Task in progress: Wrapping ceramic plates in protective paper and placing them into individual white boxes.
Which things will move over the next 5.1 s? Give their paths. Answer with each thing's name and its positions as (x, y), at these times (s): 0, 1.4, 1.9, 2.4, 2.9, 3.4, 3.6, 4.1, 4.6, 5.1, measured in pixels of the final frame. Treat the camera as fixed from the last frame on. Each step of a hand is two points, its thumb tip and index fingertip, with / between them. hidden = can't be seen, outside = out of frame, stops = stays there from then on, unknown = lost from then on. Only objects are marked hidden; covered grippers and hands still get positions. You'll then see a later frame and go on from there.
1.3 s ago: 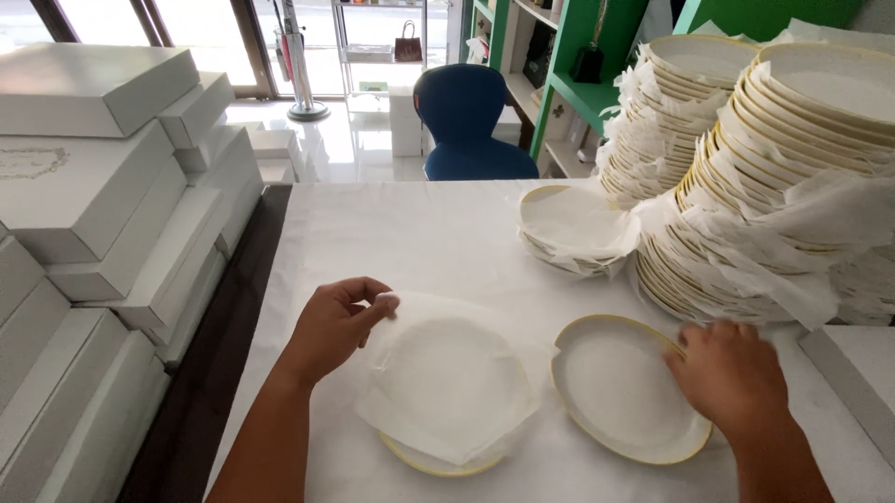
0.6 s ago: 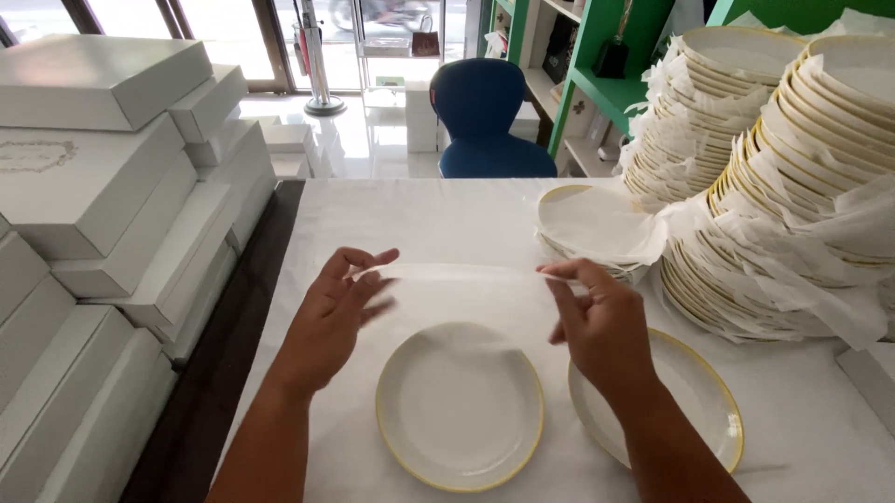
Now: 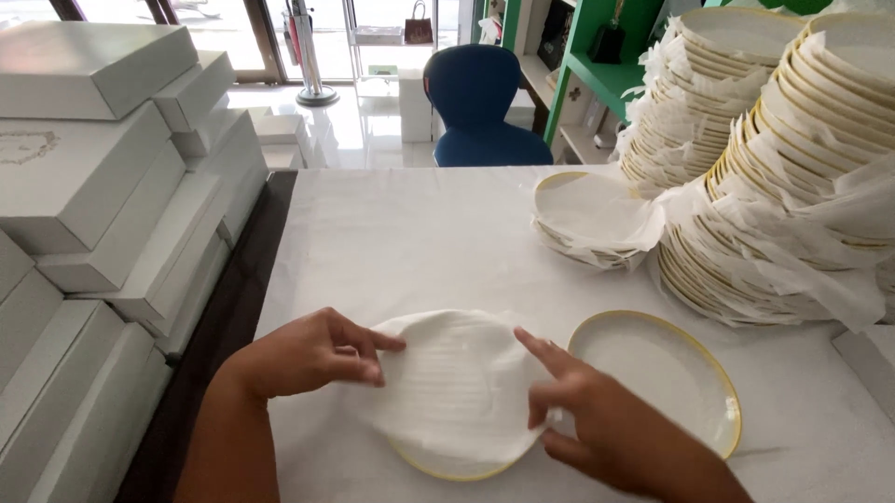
white plate with gold rim: (654, 388) (654, 388) (654, 388) (654, 388) (654, 388) (654, 388) (654, 388) (687, 362) (483, 351) (459, 390)
white wrapping paper sheet: (450, 387) (455, 400) (453, 389) (457, 396) (457, 398) (469, 403) (469, 406) (471, 410) (447, 462) (421, 481)
left hand: (385, 368)/(374, 387) (394, 317)/(396, 323) (394, 293)/(395, 304) (422, 340)/(417, 338) (412, 331)/(415, 309) (387, 336)/(393, 326) (392, 328)/(393, 334) (401, 325)/(395, 339) stops
right hand: (540, 434)/(545, 434) (494, 317)/(514, 327) (495, 325)/(491, 317) (476, 334)/(490, 313) (485, 319)/(491, 322) (540, 318)/(543, 317) (607, 336)/(616, 313) (756, 378)/(747, 359) (556, 331)/(548, 310) (529, 357)/(516, 348)

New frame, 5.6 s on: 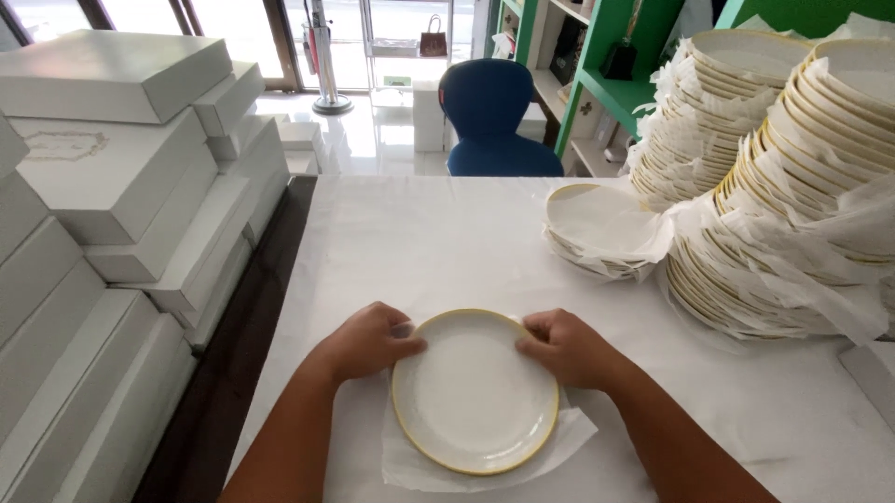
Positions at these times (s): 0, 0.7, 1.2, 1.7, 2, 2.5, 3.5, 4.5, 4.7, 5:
white wrapping paper sheet: (461, 478) hidden hidden (574, 429) stops
white box with gold emblem: hidden outside outside (341, 109) (451, 240) (457, 250) (466, 255) (457, 256) stops
left hand: (420, 345)/(409, 350) (374, 334)/(362, 311) (332, 314)/(329, 342) (341, 308)/(321, 291) (410, 260)/(339, 201) (445, 272)/(387, 216) (397, 237)/(403, 249) (383, 241)/(394, 272) (387, 242)/(396, 268) (432, 269)/(380, 238)
right hand: (514, 342)/(517, 356) (414, 358)/(426, 285) outside (452, 180)/(445, 92) (514, 262)/(516, 215) (490, 275)/(501, 234) (520, 266)/(531, 238) (558, 243)/(555, 219) (542, 252)/(537, 216) (549, 228)/(536, 235)

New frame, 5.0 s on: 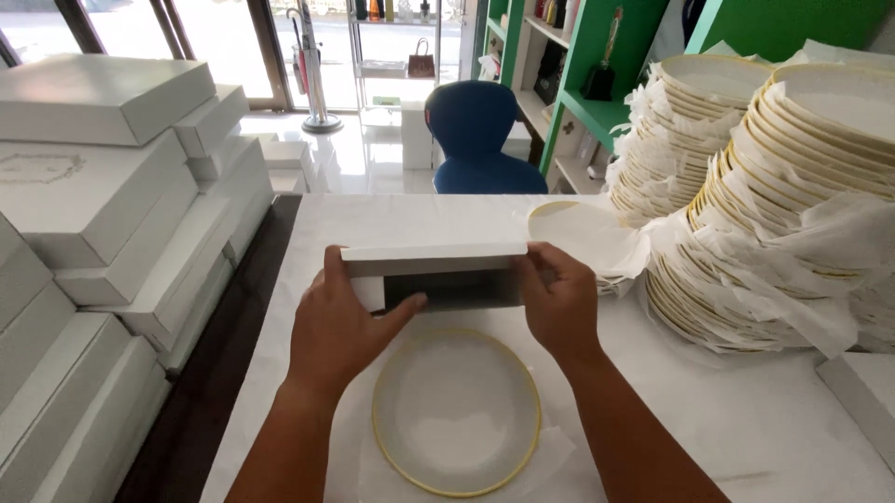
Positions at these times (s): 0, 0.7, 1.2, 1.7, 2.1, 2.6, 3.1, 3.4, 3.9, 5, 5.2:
white plate with gold rim: (456, 411) (456, 411) (456, 411) (484, 398) (485, 393) (499, 393) (556, 368) (566, 369) (610, 381) hidden hidden
white wrapping paper sheet: (554, 454) (554, 454) (554, 454) (494, 488) (501, 487) (526, 490) (569, 460) (583, 441) (643, 361) hidden hidden
white box with gold emblem: (436, 275) (452, 284) (444, 246) (437, 257) (432, 254) (442, 264) (475, 285) (500, 305) (516, 342) (495, 327) (483, 307)
left hand: (408, 291)/(356, 261) (361, 323)/(401, 309) (390, 303)/(408, 260) (392, 303)/(410, 264) (388, 292)/(411, 265) (410, 316)/(431, 300) (449, 354)/(477, 339) (477, 389)/(508, 380) (495, 488)/(540, 360) (483, 386)/(501, 352) (459, 360)/(467, 319)
right hand: (525, 249)/(513, 256) (532, 248)/(520, 259) (545, 336)/(563, 354) (540, 359)/(511, 357) (541, 415)/(554, 415) (566, 424)/(554, 396) (622, 413)/(612, 385) (622, 402)/(613, 379) (606, 398)/(602, 390) (580, 356)/(596, 305) (558, 340)/(578, 291)

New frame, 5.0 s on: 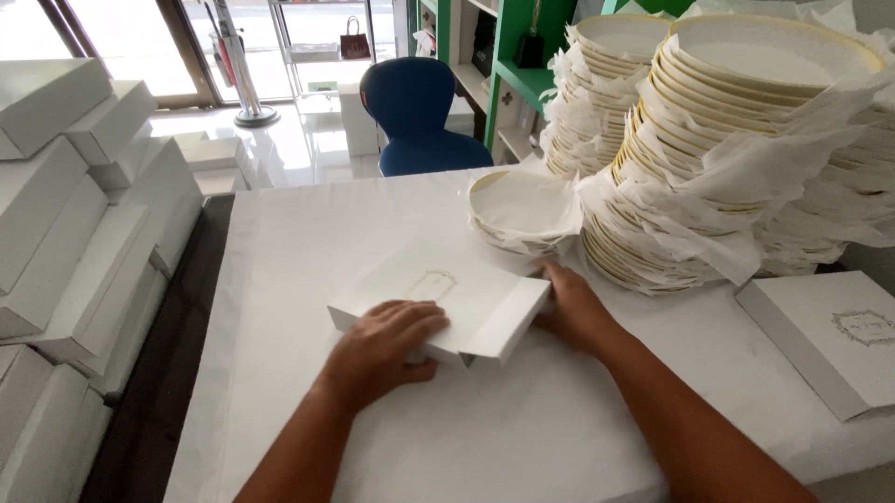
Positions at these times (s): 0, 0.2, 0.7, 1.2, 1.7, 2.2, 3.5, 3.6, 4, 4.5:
white box with gold emblem: (439, 300) (423, 282) (386, 277) (383, 276) (390, 287) stops
left hand: (432, 358)/(445, 322) (404, 337)/(404, 295) (325, 296)/(304, 253) (294, 298)/(306, 270) (287, 305)/(269, 266) (376, 332)/(327, 282) (297, 251)/(307, 244) (295, 251)/(307, 244) (322, 272)/(309, 248) (362, 278)/(349, 253)
right hand: (523, 316)/(533, 266) (499, 304)/(513, 255) (439, 259)/(459, 217) (466, 272)/(464, 249) (477, 270)/(492, 253) (472, 288)/(472, 256) (454, 251)/(459, 219) (455, 253)/(459, 222) (455, 254)/(461, 222) (446, 255)/(448, 238)

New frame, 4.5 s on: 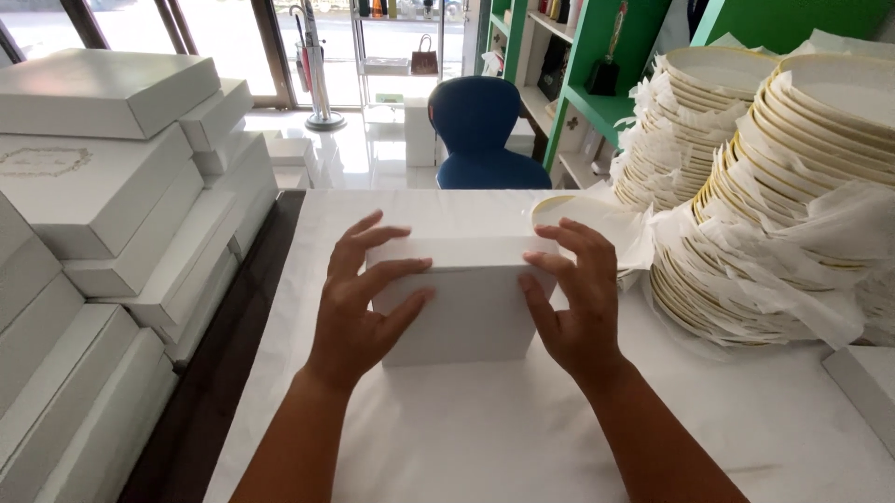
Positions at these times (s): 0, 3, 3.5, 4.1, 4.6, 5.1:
white box with gold emblem: (459, 299) outside outside outside stops
right hand: (520, 275)/(524, 258) outside outside outside (548, 249)/(569, 245) (554, 250)/(571, 253)

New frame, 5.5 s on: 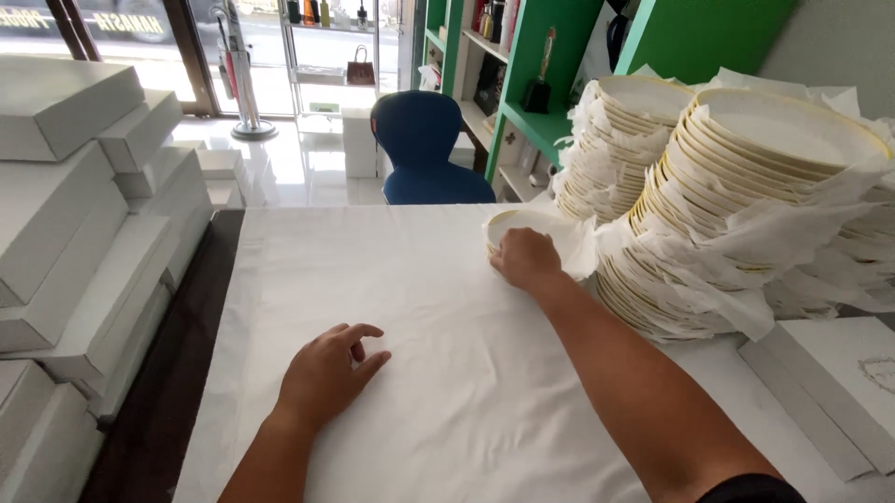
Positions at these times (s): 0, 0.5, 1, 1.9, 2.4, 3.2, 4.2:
white wrapping paper sheet: (544, 233) (539, 238) (545, 239) (555, 188) (465, 348) (469, 316) (541, 250)
white plate with gold rim: (537, 240) (537, 240) (538, 246) (552, 200) (462, 359) (435, 429) (434, 430)
gold-rimmed plate with paper liner: hidden hidden hidden (543, 221) (457, 390) (445, 448) (445, 447)
left hand: (381, 355)/(379, 341) (382, 351)/(379, 338) (382, 352)/(380, 340) (387, 347)/(380, 337) (341, 302)/(416, 324) (362, 325)/(390, 361) (385, 363)/(381, 357)
right hand: (489, 255)/(508, 263) (513, 248)/(518, 255) (511, 270)/(522, 268) (555, 190)/(571, 207) (460, 431)/(470, 416) (563, 290)/(569, 306) (462, 345)/(474, 334)

